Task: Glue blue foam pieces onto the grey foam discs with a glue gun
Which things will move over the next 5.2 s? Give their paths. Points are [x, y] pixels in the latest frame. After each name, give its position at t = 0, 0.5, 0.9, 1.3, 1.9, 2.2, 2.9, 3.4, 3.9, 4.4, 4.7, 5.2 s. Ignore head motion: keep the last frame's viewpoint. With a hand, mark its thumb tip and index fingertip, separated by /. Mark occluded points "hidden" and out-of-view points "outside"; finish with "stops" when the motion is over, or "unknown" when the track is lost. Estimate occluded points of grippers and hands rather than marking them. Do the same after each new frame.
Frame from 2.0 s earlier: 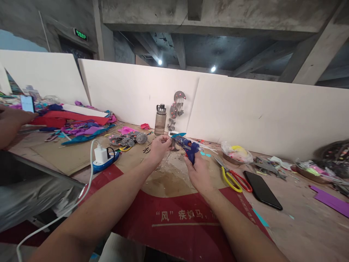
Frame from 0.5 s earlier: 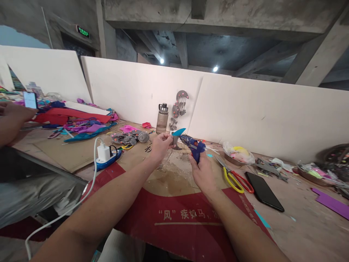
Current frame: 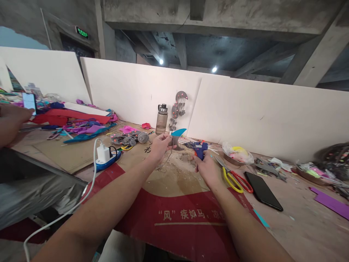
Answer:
blue hot glue gun: [197, 148] [206, 166] stops
blue foam crescent partly wrapped in grey yarn: [176, 135] [180, 137] [180, 136] [181, 138] [181, 139] [182, 140] [183, 140] [184, 140] [183, 140] [184, 142] [182, 141] [178, 140]
loose grey yarn strand: [169, 156] [170, 156] [174, 162] [176, 163] [176, 161] [176, 162] [176, 164] [177, 163] [177, 163] [177, 162] [177, 162] hidden
left hand: [174, 135]/[170, 139] [176, 140]/[174, 140] [176, 139]/[175, 140] [179, 138]/[176, 140] [177, 139]/[174, 141] [179, 140]/[175, 142] [179, 140]/[176, 142] [178, 140]/[179, 140] [179, 138]/[176, 141] [180, 142]/[176, 144] [186, 149]/[182, 146] [181, 144]/[180, 144]
right hand: [194, 155]/[196, 153] [192, 151]/[195, 150] [178, 144]/[180, 145] [183, 144]/[182, 145] [185, 144]/[185, 144] [189, 143]/[188, 143] unknown

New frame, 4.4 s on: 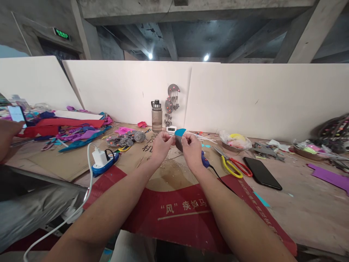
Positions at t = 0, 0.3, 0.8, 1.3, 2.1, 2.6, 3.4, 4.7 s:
blue foam crescent partly wrapped in grey yarn: [179, 136] [178, 135] [174, 134] [173, 134] [175, 135] [177, 135] [175, 134] [169, 131]
loose grey yarn strand: [175, 156] [175, 156] hidden hidden hidden hidden hidden [178, 137]
left hand: [176, 136]/[172, 139] [182, 142]/[178, 140] [177, 138]/[176, 138] [175, 136]/[172, 139] [175, 135]/[173, 138] [177, 137]/[176, 139] [175, 135]/[173, 137] [168, 132]/[167, 134]
right hand: [184, 138]/[182, 139] [181, 139]/[179, 140] [179, 140]/[174, 138] [179, 139]/[182, 136] [181, 138]/[180, 136] [180, 137]/[178, 139] unknown

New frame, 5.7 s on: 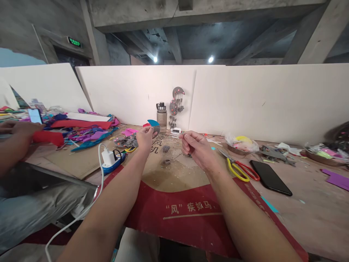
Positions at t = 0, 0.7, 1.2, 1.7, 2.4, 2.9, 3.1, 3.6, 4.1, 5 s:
blue hot glue gun: [210, 159] [210, 159] [210, 159] [210, 159] [210, 159] [210, 159] [210, 159] [199, 158] [199, 137] [183, 139]
blue foam crescent partly wrapped in grey yarn: [155, 127] [180, 134] [181, 135] [181, 136] [181, 137] [180, 136] [171, 131] [162, 128] [168, 132] [168, 132]
loose grey yarn strand: [169, 135] [171, 172] [172, 174] [172, 175] [172, 175] [173, 175] [172, 175] stops
left hand: [154, 127]/[154, 129] [176, 136]/[178, 134] [182, 136]/[179, 139] [181, 136]/[178, 140] [181, 137]/[180, 138] [179, 136]/[177, 138] [170, 132]/[169, 134] [162, 129]/[161, 131] [167, 132]/[165, 135] [169, 134]/[167, 137]
right hand: [187, 135]/[183, 139] [177, 139]/[183, 138] [184, 138]/[184, 142] [185, 138]/[185, 142] [190, 138]/[189, 139] [190, 138]/[190, 138] [180, 147]/[181, 150] [202, 152]/[208, 155] [197, 145]/[197, 142] [182, 148]/[184, 145]

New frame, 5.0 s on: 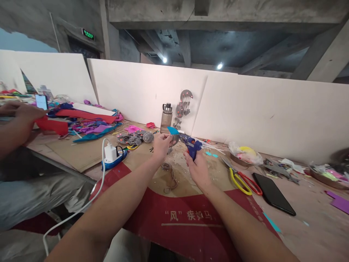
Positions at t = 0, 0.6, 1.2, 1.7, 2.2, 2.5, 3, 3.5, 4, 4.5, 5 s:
blue hot glue gun: [191, 144] [191, 144] [193, 144] [195, 144] [200, 155] [210, 162] hidden hidden hidden hidden hidden
blue foam crescent partly wrapped in grey yarn: [174, 135] [175, 135] [175, 135] [176, 135] [178, 136] [185, 138] [186, 140] [189, 143] stops
left hand: [174, 136]/[172, 140] [177, 136]/[175, 139] [175, 137]/[174, 139] [175, 136]/[174, 139] [178, 136]/[176, 139] [181, 141]/[182, 141] [182, 143]/[183, 143] [185, 145]/[186, 146] [188, 144]/[186, 147] stops
right hand: [187, 152]/[188, 150] [186, 153]/[187, 148] [188, 152]/[189, 149] [190, 151]/[191, 149] [199, 156]/[207, 158] [187, 149]/[191, 147] [190, 147]/[192, 151] [194, 147]/[196, 153] [197, 146]/[195, 147] [195, 145]/[194, 148] [195, 148]/[197, 150]

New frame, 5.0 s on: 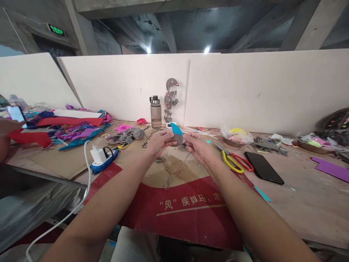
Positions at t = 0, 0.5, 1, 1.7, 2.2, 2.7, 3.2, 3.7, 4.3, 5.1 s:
blue foam crescent partly wrapped in grey yarn: [178, 134] [179, 135] [178, 135] [180, 135] [179, 136] [180, 135] [181, 135] [182, 134] [176, 133] [156, 125]
loose grey yarn strand: [168, 172] [168, 172] [168, 172] [168, 171] [169, 171] [170, 172] [171, 171] [171, 171] [171, 169] [157, 171]
left hand: [176, 134]/[175, 135] [177, 135]/[175, 137] [176, 135]/[175, 136] [177, 135]/[173, 136] [183, 144]/[178, 139] [183, 140]/[179, 138] [181, 137]/[178, 138] [181, 135]/[177, 136] [174, 133]/[171, 135] unknown
right hand: [182, 136]/[186, 139] [182, 136]/[188, 139] [181, 137]/[187, 141] [184, 138]/[187, 141] [183, 137]/[185, 141] [181, 137]/[180, 139] [180, 137]/[180, 139] [180, 137]/[180, 139] [179, 139]/[177, 139] [154, 170]/[153, 173]

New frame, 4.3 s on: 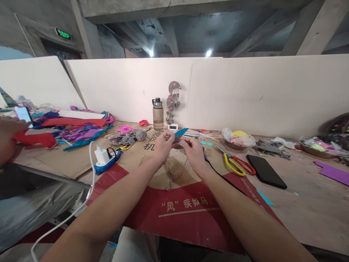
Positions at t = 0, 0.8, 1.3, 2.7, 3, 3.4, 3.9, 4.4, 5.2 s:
blue hot glue gun: [205, 156] [205, 156] [205, 156] [205, 156] [205, 156] [205, 156] [196, 149] [201, 127] [183, 133]
blue foam crescent partly wrapped in grey yarn: [179, 135] [159, 127] [148, 122] [126, 119] [124, 118] [122, 120] [149, 120] [163, 124] [167, 127]
loose grey yarn strand: [173, 171] [159, 172] [163, 174] [171, 164] stops
right hand: [182, 141]/[180, 141] [157, 171]/[155, 174] [161, 171]/[169, 176] [188, 157]/[185, 159] [193, 153]/[190, 155] [190, 148]/[192, 151] [196, 152]/[203, 154] [198, 139]/[198, 133] [182, 143]/[181, 137]

